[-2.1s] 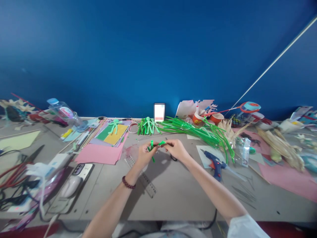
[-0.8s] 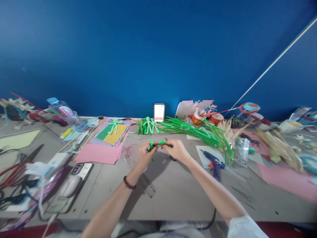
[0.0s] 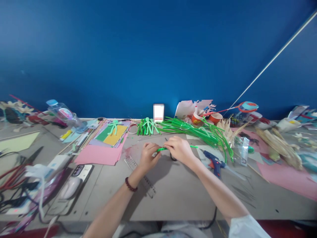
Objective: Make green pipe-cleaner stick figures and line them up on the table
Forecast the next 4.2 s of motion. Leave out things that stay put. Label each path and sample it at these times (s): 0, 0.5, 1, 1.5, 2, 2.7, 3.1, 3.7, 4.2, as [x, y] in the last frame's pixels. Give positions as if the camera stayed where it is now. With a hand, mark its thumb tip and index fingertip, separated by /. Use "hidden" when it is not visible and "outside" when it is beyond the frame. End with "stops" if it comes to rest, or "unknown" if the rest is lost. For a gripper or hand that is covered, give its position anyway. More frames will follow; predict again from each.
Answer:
green pipe-cleaner stick figure: [158, 150] [156, 147] [154, 146] [158, 151] [153, 146] [159, 151] [153, 147] [152, 151] [157, 150]
right hand: [165, 146]/[163, 148] [163, 150]/[161, 155] [162, 150]/[162, 154] [166, 143]/[164, 147] [162, 148]/[162, 153] [165, 143]/[163, 146] [160, 149]/[162, 156] [163, 148]/[167, 156] [166, 148]/[166, 152]

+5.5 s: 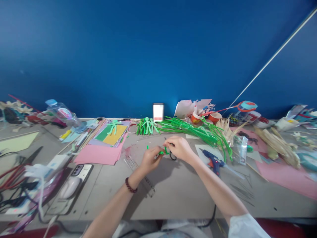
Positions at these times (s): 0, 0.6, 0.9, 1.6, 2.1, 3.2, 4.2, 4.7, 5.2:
green pipe-cleaner stick figure: [160, 153] [155, 152] [157, 151] [158, 153] [156, 153] [154, 148] [154, 151] [154, 147] [153, 146]
left hand: [163, 153]/[165, 155] [155, 141]/[158, 142] [156, 143]/[159, 141] [161, 145]/[162, 147] [161, 146]/[161, 147] [161, 147]/[160, 148] [160, 146]/[159, 149] [158, 146]/[159, 147] [156, 145]/[157, 147]
right hand: [165, 143]/[164, 147] [170, 135]/[167, 127] [164, 140]/[163, 136] [161, 143]/[159, 142] [163, 144]/[158, 137] [161, 145]/[160, 144] [163, 144]/[160, 144] [161, 143]/[161, 144] [162, 146]/[159, 144]

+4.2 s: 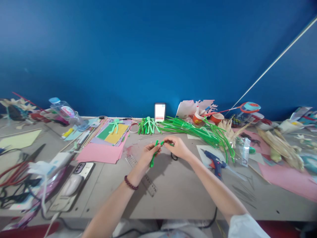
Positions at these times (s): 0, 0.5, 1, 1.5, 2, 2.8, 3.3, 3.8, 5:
green pipe-cleaner stick figure: [156, 151] [156, 147] [155, 145] [158, 149] [157, 149] [156, 153] [159, 153] [160, 154] [163, 157]
left hand: [162, 145]/[161, 148] [160, 146]/[161, 147] [158, 145]/[159, 146] [163, 148]/[162, 152] [163, 148]/[164, 150] [162, 146]/[163, 148] [162, 144]/[164, 148] [162, 145]/[165, 147] [167, 154]/[168, 153]

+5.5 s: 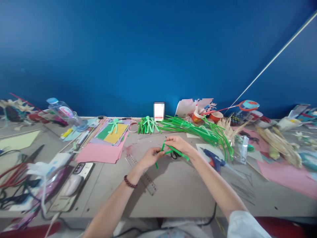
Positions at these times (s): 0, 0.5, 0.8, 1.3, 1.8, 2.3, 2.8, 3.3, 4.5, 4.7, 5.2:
green pipe-cleaner stick figure: [161, 152] [160, 145] [158, 145] [160, 143] [160, 144] [160, 143] [156, 144] [156, 149] [154, 151] [153, 152] [152, 151]
right hand: [163, 143]/[165, 144] [163, 140]/[163, 140] [164, 140]/[164, 140] [164, 141]/[164, 141] [163, 142]/[160, 139] [163, 141]/[161, 139] [161, 143]/[158, 141] [162, 143]/[160, 143] [177, 153]/[179, 155] [176, 151]/[177, 152] [176, 150]/[175, 160]

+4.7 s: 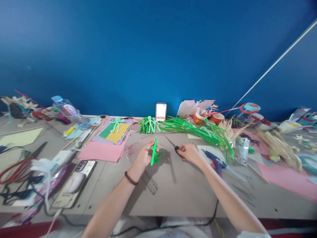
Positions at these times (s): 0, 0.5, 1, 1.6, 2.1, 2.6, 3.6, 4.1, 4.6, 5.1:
green pipe-cleaner stick figure: [155, 151] [154, 151] [155, 152] [157, 155] [158, 156] [158, 156] [158, 158] [159, 158] [159, 158] [159, 155]
black-handled scissors: [176, 147] [176, 152] [175, 155] [175, 156] [175, 156] [174, 156] [174, 156] [175, 156] [174, 156] [177, 148]
left hand: [156, 140]/[156, 142] [156, 140]/[155, 141] [157, 142]/[156, 144] [161, 146]/[161, 148] [162, 147]/[162, 149] [162, 148]/[161, 149] [162, 147]/[161, 151] [165, 149]/[163, 151] [164, 148]/[164, 150] [164, 147]/[164, 146]
right hand: [178, 151]/[179, 152] [178, 150]/[176, 160] [179, 153]/[177, 162] [179, 155]/[178, 164] [179, 156]/[178, 166] [178, 156]/[178, 166] [175, 159]/[177, 168] [177, 154]/[178, 167] [173, 157]/[178, 166] [179, 150]/[174, 159]

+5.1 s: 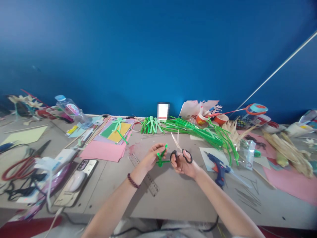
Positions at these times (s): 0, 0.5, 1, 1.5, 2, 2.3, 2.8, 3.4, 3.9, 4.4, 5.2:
green pipe-cleaner stick figure: [160, 157] [164, 161] [164, 163] [164, 164] [164, 164] [164, 163] [167, 158] [167, 157] [167, 159] [168, 159] [160, 152]
black-handled scissors: [179, 150] [180, 150] [183, 152] [184, 152] [184, 152] [184, 152] [184, 152] [182, 151] [183, 151] [183, 153] [173, 156]
left hand: [166, 148]/[166, 147] [171, 155]/[170, 155] [172, 156]/[171, 157] [173, 157]/[172, 158] [173, 157]/[172, 158] [173, 157]/[172, 157] [174, 155]/[173, 158] [171, 154]/[173, 157] [172, 156]/[174, 157] [171, 156]/[174, 157] [165, 148]/[167, 150]
right hand: [181, 151]/[176, 160] [172, 157]/[174, 153] [173, 158]/[174, 155] [173, 158]/[174, 156] [173, 157]/[174, 156] [173, 156]/[175, 156] [173, 155]/[175, 155] [173, 154]/[174, 153] [173, 154]/[174, 155] [173, 155]/[174, 155] [169, 162]/[176, 165]

